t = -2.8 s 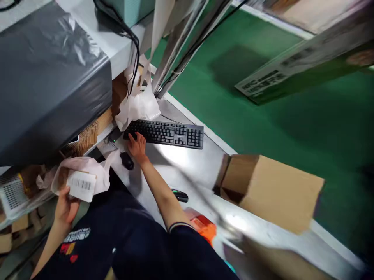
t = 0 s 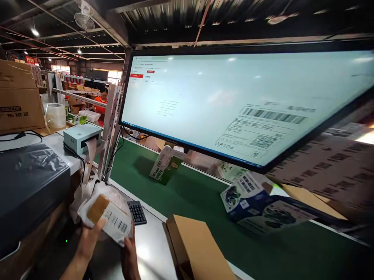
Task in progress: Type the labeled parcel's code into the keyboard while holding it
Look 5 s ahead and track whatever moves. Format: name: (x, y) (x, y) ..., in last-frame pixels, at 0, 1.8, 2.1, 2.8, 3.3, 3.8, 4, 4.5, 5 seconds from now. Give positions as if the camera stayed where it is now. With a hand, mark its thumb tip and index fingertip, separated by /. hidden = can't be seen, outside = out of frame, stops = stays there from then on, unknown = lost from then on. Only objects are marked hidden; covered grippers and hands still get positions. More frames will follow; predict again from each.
white plastic-wrapped parcel with barcode label: (107, 215) (117, 191) (113, 190) (117, 192) (118, 193) stops
left hand: (103, 218)/(99, 208) (119, 201)/(104, 189) (118, 200)/(103, 187) (122, 202)/(106, 189) (121, 202)/(106, 192) (122, 204)/(107, 191) stops
right hand: (127, 233)/(128, 217) (139, 229)/(145, 222) unknown

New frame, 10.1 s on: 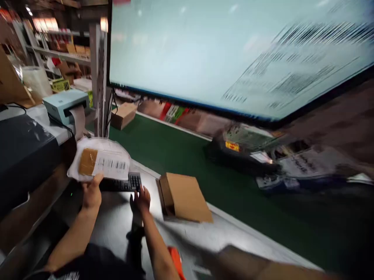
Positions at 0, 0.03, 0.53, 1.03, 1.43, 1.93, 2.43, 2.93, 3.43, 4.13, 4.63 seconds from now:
white plastic-wrapped parcel with barcode label: (100, 161) (100, 160) (101, 157) (107, 161) (103, 160) (106, 157) (113, 156) (112, 157) (109, 160) (92, 165) (83, 157)
left hand: (103, 168)/(91, 159) (103, 169)/(89, 158) (103, 170)/(91, 156) (108, 170)/(96, 156) (103, 170)/(91, 157) (107, 167)/(96, 154) (116, 164)/(102, 151) (113, 164)/(102, 153) (109, 165)/(101, 163) (94, 164)/(86, 160) (83, 164)/(78, 157)
right hand: (135, 189)/(136, 184) (135, 189)/(136, 184) (132, 186)/(134, 183) (136, 182)/(140, 171) (132, 183)/(139, 164) (133, 191)/(133, 184) (132, 187)/(132, 182) (133, 189)/(133, 184) (129, 191)/(127, 185) (121, 187)/(120, 182) (119, 187)/(117, 181)

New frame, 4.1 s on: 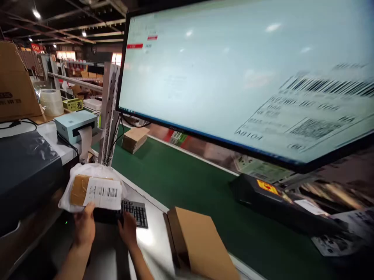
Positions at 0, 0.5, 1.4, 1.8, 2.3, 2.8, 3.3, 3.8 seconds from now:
white plastic-wrapped parcel with barcode label: (92, 190) (84, 179) (94, 186) (95, 185) (89, 188) (94, 185) (109, 178) (107, 178)
left hand: (95, 190)/(87, 182) (83, 189)/(78, 178) (96, 196)/(88, 186) (95, 200)/(88, 184) (92, 206)/(86, 183) (102, 201)/(86, 179) (119, 192)/(102, 171) (116, 192)/(101, 173)
right hand: (121, 214)/(120, 208) (119, 214)/(116, 207) (116, 199)/(122, 178) (113, 200)/(121, 182) (100, 212)/(117, 183) (141, 211)/(140, 209) (138, 216)/(137, 210) (138, 219)/(136, 212)

